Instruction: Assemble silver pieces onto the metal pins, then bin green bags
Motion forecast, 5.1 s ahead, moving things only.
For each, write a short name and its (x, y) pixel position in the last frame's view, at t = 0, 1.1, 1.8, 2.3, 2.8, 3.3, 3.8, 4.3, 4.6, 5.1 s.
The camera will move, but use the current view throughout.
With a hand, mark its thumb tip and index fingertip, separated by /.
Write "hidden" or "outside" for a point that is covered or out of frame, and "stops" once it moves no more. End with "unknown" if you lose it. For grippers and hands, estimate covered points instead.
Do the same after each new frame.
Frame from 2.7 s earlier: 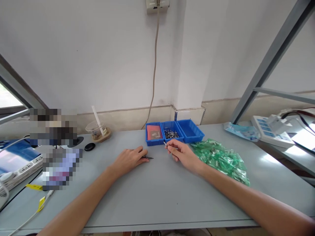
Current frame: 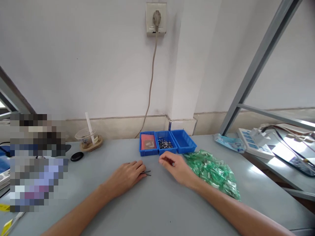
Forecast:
bunch of dark metal pins: (146, 173) (142, 172) (142, 172) (140, 169) (140, 170) hidden hidden hidden hidden (137, 169)
metal pin with silver piece: hidden (154, 169) (157, 161) (158, 158) (159, 156) stops
left hand: (145, 174)/(142, 175) (144, 174)/(140, 173) (142, 172)/(141, 173) (137, 170)/(142, 170) (142, 172)/(139, 172) (141, 169)/(138, 172) (140, 170)/(138, 167) (142, 171)/(139, 170) (142, 171)/(141, 171) (140, 172)/(132, 170)
right hand: (160, 160)/(160, 164) (159, 168)/(159, 169) (163, 160)/(160, 164) (163, 160)/(162, 161) (164, 158)/(162, 159) (164, 158)/(162, 159) (166, 155)/(163, 159) stops

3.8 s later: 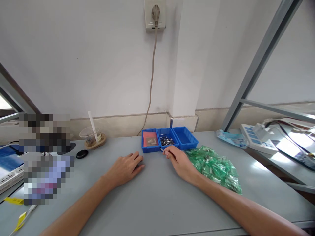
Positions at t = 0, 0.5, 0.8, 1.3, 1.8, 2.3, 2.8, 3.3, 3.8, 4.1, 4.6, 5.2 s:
bunch of dark metal pins: hidden hidden hidden (140, 165) (142, 167) (142, 168) (142, 167) (141, 167) (144, 165) stops
metal pin with silver piece: (162, 150) (162, 151) (163, 150) (163, 151) (162, 151) (157, 163) (156, 163) (157, 163) (162, 151) stops
left hand: (143, 165)/(141, 163) (145, 167)/(142, 166) (145, 167)/(144, 167) (142, 167)/(135, 166) (146, 173)/(139, 165) (132, 169)/(127, 172) (140, 162)/(137, 166) (145, 171)/(148, 167) (148, 169)/(149, 162) (150, 169)/(146, 165) (147, 167)/(143, 167) (145, 167)/(142, 167)
right hand: (167, 151)/(165, 155) (167, 152)/(166, 156) (167, 151)/(165, 155) (167, 152)/(165, 155) (167, 152)/(165, 155) (161, 162)/(161, 168) (161, 162)/(161, 168) (161, 162)/(161, 168) (164, 154)/(163, 156) stops

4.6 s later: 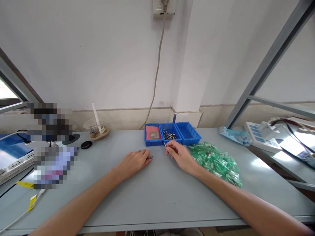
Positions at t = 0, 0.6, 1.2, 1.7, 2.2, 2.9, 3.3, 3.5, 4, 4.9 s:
bunch of dark metal pins: (149, 157) (149, 158) (148, 158) (148, 158) (148, 157) hidden hidden hidden hidden (141, 156)
metal pin with silver piece: (165, 145) (165, 145) (167, 145) (167, 145) (168, 144) (168, 144) (169, 143) (168, 143) (169, 144) (173, 139)
left hand: (150, 159)/(146, 159) (148, 159)/(145, 160) (149, 160)/(144, 160) (149, 161)/(143, 160) (149, 160)/(144, 160) (144, 154)/(140, 156) (144, 153)/(138, 157) (143, 152)/(138, 156) (141, 151)/(135, 156) (145, 156)/(140, 159)
right hand: (167, 147)/(166, 149) (167, 147)/(166, 149) (169, 145)/(168, 148) (169, 145)/(167, 148) (169, 145)/(168, 148) (169, 145)/(168, 148) (170, 144)/(168, 148) (170, 144)/(168, 147) (171, 144)/(169, 145) (174, 138)/(174, 146)

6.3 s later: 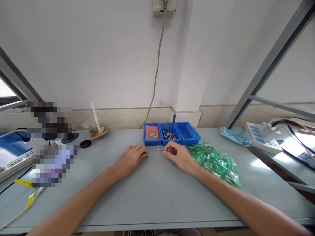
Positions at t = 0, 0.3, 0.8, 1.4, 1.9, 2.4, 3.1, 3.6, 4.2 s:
metal pin with silver piece: (160, 149) (166, 141) (163, 147) (173, 139) hidden hidden (162, 146) (163, 144) (164, 143)
left hand: (147, 154)/(146, 156) (145, 153)/(143, 156) (144, 152)/(145, 153) (147, 154)/(146, 158) (154, 161)/(156, 163) (155, 159)/(156, 161) (147, 154)/(147, 156) (145, 154)/(145, 156) (144, 153)/(146, 155)
right hand: (164, 152)/(166, 154) (169, 143)/(169, 149) (168, 149)/(169, 151) (174, 138)/(175, 144) (159, 162)/(158, 162) (159, 161)/(160, 164) (167, 144)/(168, 152) (168, 143)/(169, 151) (170, 142)/(170, 149)

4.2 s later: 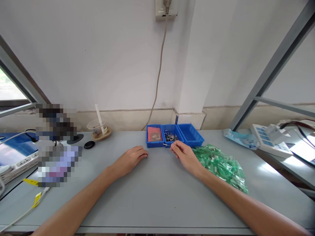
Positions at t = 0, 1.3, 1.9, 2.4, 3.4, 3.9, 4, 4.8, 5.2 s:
metal pin with silver piece: (167, 145) hidden (156, 160) (157, 157) (161, 150) stops
left hand: (146, 155)/(148, 157) (146, 153)/(146, 157) (155, 159)/(155, 161) (156, 159)/(154, 161) (147, 154)/(148, 155) (146, 153)/(150, 154) (146, 153)/(150, 154) (145, 151)/(144, 156) (144, 151)/(146, 154)
right hand: (172, 145)/(173, 152) (177, 140)/(178, 149) (159, 168)/(158, 168) (160, 164)/(161, 168) (168, 153)/(167, 158) stops

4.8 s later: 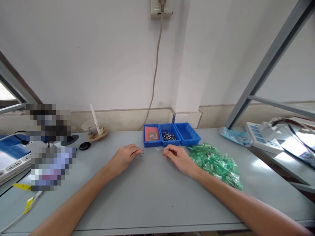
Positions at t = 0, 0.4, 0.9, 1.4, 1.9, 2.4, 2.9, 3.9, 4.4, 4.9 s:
bunch of dark metal pins: (140, 154) (140, 152) (139, 151) (138, 153) (137, 154) (138, 152) (137, 148) hidden hidden hidden
left hand: (142, 151)/(142, 155) (141, 151)/(143, 153) (139, 150)/(139, 153) (138, 151)/(135, 156) (139, 151)/(133, 159) (139, 152)/(133, 159) (137, 150)/(134, 156) (138, 151)/(135, 157) (137, 150)/(137, 155) (136, 152)/(138, 156)
right hand: (165, 151)/(165, 157) (164, 151)/(165, 157) (165, 151)/(165, 157) (165, 147)/(165, 156) (167, 149)/(170, 156) (164, 151)/(167, 154) (167, 145)/(170, 156) (165, 150)/(166, 152) (165, 148)/(164, 151) (164, 151)/(162, 152)

